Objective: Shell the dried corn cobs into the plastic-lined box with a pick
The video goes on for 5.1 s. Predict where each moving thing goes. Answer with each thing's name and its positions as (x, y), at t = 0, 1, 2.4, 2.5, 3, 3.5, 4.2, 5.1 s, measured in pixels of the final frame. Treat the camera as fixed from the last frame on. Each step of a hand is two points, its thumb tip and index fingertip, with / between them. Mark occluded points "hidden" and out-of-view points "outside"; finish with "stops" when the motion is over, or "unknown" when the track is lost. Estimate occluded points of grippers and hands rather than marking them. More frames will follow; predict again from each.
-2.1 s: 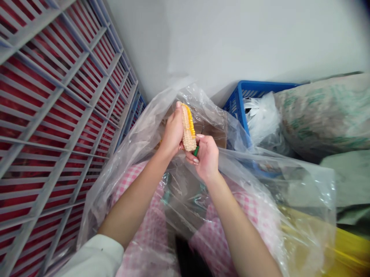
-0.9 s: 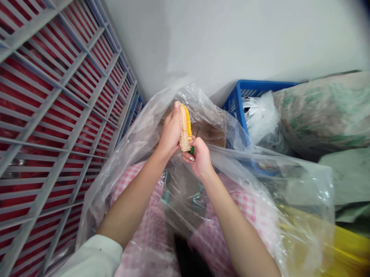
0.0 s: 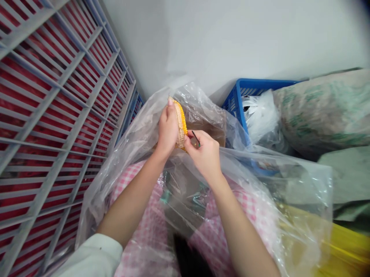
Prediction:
dried corn cob: (180, 125) (183, 125) (184, 127) (182, 126) (182, 127) (183, 131) (186, 137) (191, 140)
green-handled pick: (197, 140) (192, 147) (190, 147) (191, 147) (192, 139) (194, 138) (198, 140) (199, 135)
right hand: (187, 138)/(183, 134) (189, 136)/(189, 142) (188, 138)/(187, 140) (186, 135)/(184, 139) (184, 134)/(187, 146) (184, 131)/(189, 142) (190, 134)/(186, 142) (191, 130)/(192, 140)

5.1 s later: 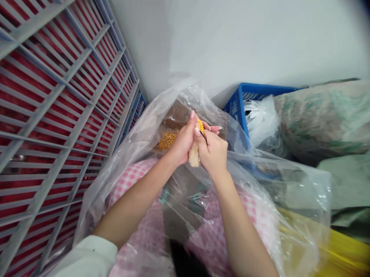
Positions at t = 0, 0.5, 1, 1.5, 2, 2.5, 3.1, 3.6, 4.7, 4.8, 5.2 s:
dried corn cob: (195, 142) (193, 138) (196, 144) (197, 146) (196, 147) (197, 150) (196, 149) (197, 139) (211, 136) stops
green-handled pick: (204, 137) (221, 134) (210, 136) (214, 134) (218, 139) (222, 130) (221, 127) hidden (226, 130) (226, 132) (224, 134)
left hand: (191, 109)/(210, 127) (194, 109)/(210, 119) (193, 116)/(212, 129) (198, 115)/(215, 132) (196, 115)/(208, 146) (200, 119)/(202, 153) (198, 117)/(203, 151) (189, 109)/(205, 118) (216, 131)/(218, 141) (215, 129)/(218, 140) (211, 128)/(215, 138)
right hand: (197, 132)/(196, 142) (214, 124)/(206, 136) (202, 131)/(197, 131) (207, 124)/(207, 139) (229, 120)/(212, 139) (211, 123)/(211, 138) (214, 122)/(206, 135) unknown

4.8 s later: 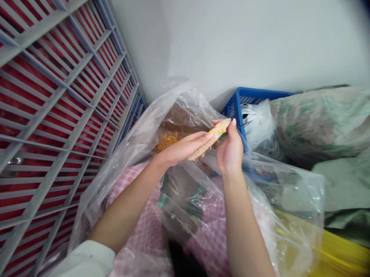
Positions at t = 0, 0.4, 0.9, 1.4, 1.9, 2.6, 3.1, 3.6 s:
dried corn cob: (210, 138) (209, 139) (210, 139) (209, 135) (208, 138) (207, 134) (202, 131) (209, 128)
green-handled pick: (224, 135) (222, 137) (218, 140) (220, 138) (220, 146) (216, 147) (218, 131) (222, 132)
left hand: (213, 132)/(216, 143) (209, 131)/(213, 142) (212, 130)/(218, 137) (205, 128)/(222, 132) (210, 126)/(219, 136) (206, 123)/(215, 127) (201, 118)/(212, 126) (200, 131)/(204, 135)
right hand: (237, 120)/(215, 124) (235, 120)/(214, 125) (231, 121)/(213, 125) (231, 121)/(216, 126) (223, 119)/(209, 127) (211, 124)/(207, 125) (205, 127)/(204, 122) (204, 128)/(207, 130)

